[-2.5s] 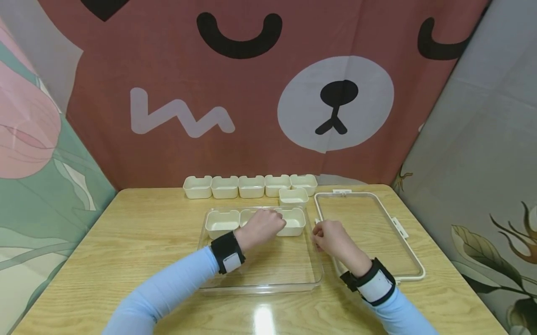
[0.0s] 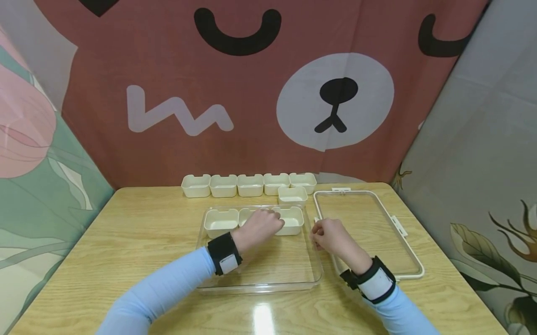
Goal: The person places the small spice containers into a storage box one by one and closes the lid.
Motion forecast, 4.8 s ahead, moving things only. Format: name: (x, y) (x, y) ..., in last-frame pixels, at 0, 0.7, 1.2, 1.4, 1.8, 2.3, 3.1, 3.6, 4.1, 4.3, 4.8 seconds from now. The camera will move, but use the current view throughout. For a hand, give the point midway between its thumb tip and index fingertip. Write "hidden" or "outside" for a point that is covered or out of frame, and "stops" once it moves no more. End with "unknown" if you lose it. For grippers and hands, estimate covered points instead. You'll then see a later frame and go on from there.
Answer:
left hand: (275, 224) (276, 217) (279, 204) (280, 201) (283, 193) (283, 191) (285, 196) (287, 197) stops

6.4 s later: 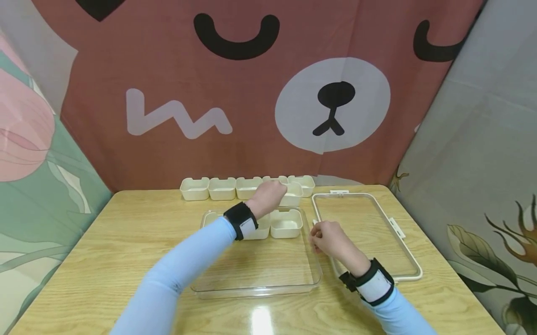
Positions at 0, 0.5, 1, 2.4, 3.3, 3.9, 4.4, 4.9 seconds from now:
small cream spice container: (289, 195) (283, 191) (274, 192) (245, 210) (230, 224) (222, 236) (221, 242) (220, 246)
left hand: (280, 195) (272, 193) (260, 195) (228, 217) (211, 235) (204, 248) (205, 253) (204, 256)

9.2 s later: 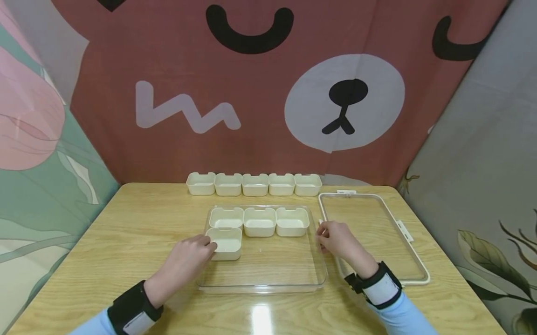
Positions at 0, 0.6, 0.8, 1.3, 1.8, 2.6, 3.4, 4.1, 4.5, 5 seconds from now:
left hand: (214, 252) (213, 253) (214, 253) (208, 232) (198, 211) (201, 190) (199, 181) (196, 184) (197, 186) (192, 188)

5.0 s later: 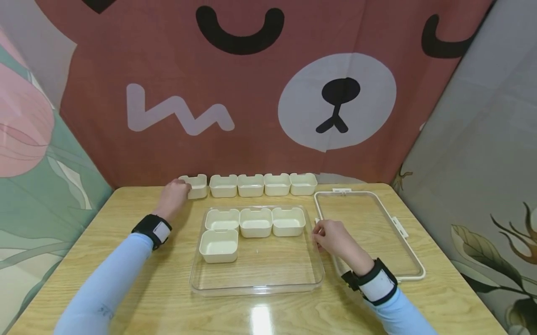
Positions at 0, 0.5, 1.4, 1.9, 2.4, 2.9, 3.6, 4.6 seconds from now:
small cream spice container: (194, 187) (187, 185) (189, 185) (194, 189) (202, 195) (212, 200) (232, 209) (254, 224)
left hand: (187, 191) (181, 189) (185, 192) (189, 198) (198, 205) (207, 214) (227, 221) (244, 236)

